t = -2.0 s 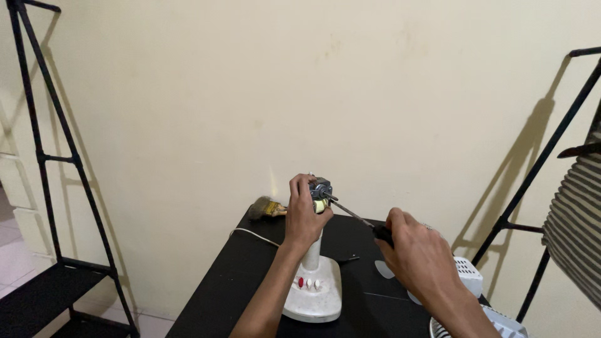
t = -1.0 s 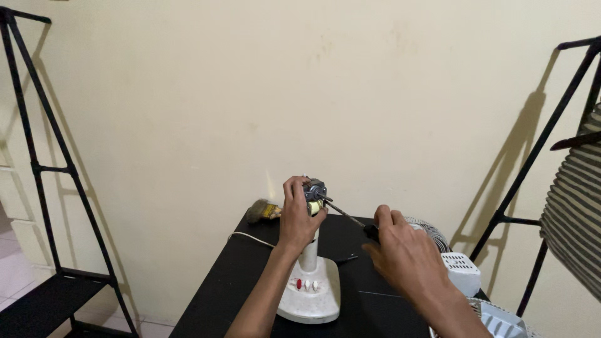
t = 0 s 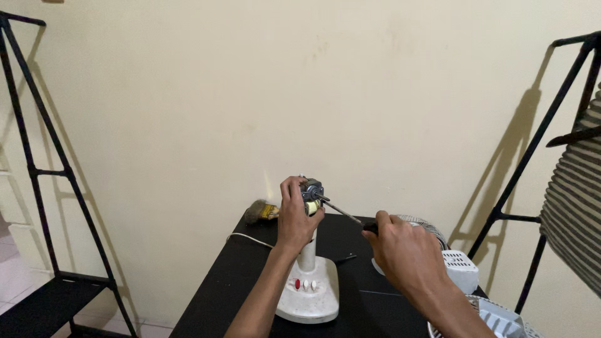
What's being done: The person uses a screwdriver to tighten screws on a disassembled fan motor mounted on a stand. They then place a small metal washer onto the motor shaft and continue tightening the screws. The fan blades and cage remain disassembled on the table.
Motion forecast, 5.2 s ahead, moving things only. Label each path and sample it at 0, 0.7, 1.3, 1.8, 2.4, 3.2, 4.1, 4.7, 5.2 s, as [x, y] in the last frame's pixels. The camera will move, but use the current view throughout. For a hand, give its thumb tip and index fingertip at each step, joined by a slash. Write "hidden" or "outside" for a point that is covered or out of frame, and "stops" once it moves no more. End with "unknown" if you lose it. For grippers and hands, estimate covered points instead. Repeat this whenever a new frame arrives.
black-handled screwdriver: [361, 223] [361, 225] [361, 227] [362, 225] [362, 222] [361, 223] [366, 239] [363, 237] [360, 238]
left hand: [324, 209]/[304, 180] [323, 209]/[305, 180] [321, 211]/[306, 181] [322, 211]/[307, 181] [323, 211]/[308, 180] [322, 211]/[307, 182] [306, 216]/[295, 202] [306, 215]/[287, 195] [304, 215]/[288, 199]
right hand: [367, 236]/[385, 235] [365, 240]/[384, 236] [365, 241]/[384, 247] [368, 232]/[387, 234] [369, 233]/[387, 233] [368, 230]/[383, 242] [373, 251]/[388, 249] [371, 256]/[384, 239] [373, 261]/[378, 239]

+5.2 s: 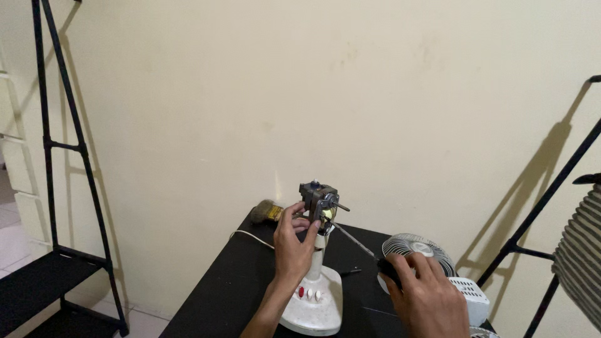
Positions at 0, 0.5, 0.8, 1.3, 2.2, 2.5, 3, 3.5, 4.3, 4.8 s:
left hand: [317, 224]/[302, 205] [320, 224]/[303, 206] [319, 224]/[303, 205] [321, 224]/[307, 192] [323, 223]/[309, 199] stops
right hand: [383, 281]/[391, 259] [383, 281]/[391, 259] [381, 267]/[396, 258] [383, 272]/[399, 264] [381, 268]/[401, 260] [388, 265]/[405, 265] [391, 272]/[401, 258] [387, 275]/[401, 257] [389, 272]/[404, 267] [385, 274]/[400, 257]

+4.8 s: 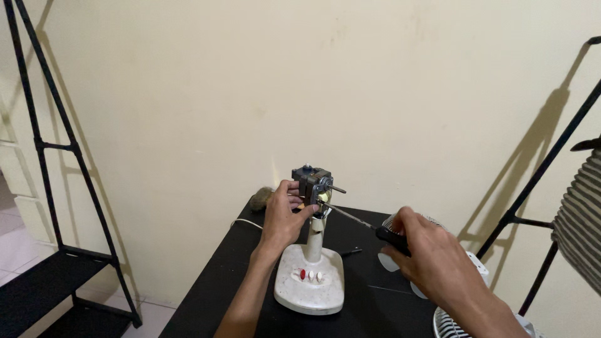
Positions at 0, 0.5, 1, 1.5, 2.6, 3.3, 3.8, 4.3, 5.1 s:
right hand: [380, 252]/[395, 235] [376, 247]/[393, 234] [376, 247]/[394, 239] [379, 242]/[395, 252] [379, 245]/[397, 249] [379, 247]/[396, 243] [381, 250]/[396, 242] [381, 251]/[388, 237] [375, 254]/[388, 240]

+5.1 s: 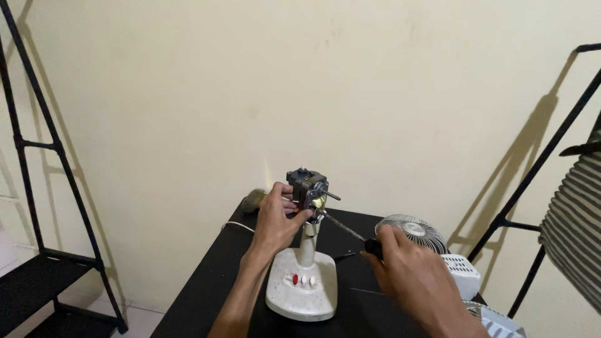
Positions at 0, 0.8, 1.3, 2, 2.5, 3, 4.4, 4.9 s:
black-handled screwdriver: [362, 239] [358, 239] [359, 242] [356, 244] [355, 243] [379, 240] [365, 244] [366, 241]
left hand: [311, 212]/[293, 192] [308, 212]/[292, 194] [309, 213]/[293, 194] [308, 213]/[293, 194] [308, 213]/[295, 193] [308, 212]/[300, 188] [310, 213]/[293, 186] [331, 184]/[314, 175]
right hand: [368, 258]/[381, 243] [360, 254]/[378, 244] [357, 254]/[380, 257] [353, 255]/[370, 246] [352, 251]/[374, 257] [386, 258]/[401, 260] [371, 262]/[387, 252] [369, 260]/[382, 241]

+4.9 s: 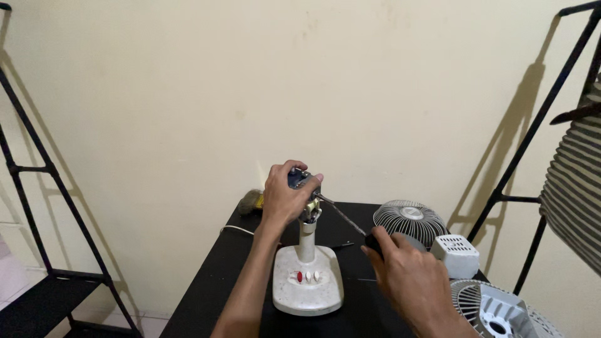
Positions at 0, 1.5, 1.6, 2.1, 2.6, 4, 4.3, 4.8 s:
left hand: [322, 179]/[304, 171] [323, 185]/[316, 176] stops
right hand: [366, 251]/[378, 231] [361, 247]/[386, 254] [365, 261]/[389, 255] [371, 250]/[393, 259] [369, 250]/[390, 257] [368, 248]/[383, 260] [370, 261]/[386, 249] [368, 253]/[386, 250]

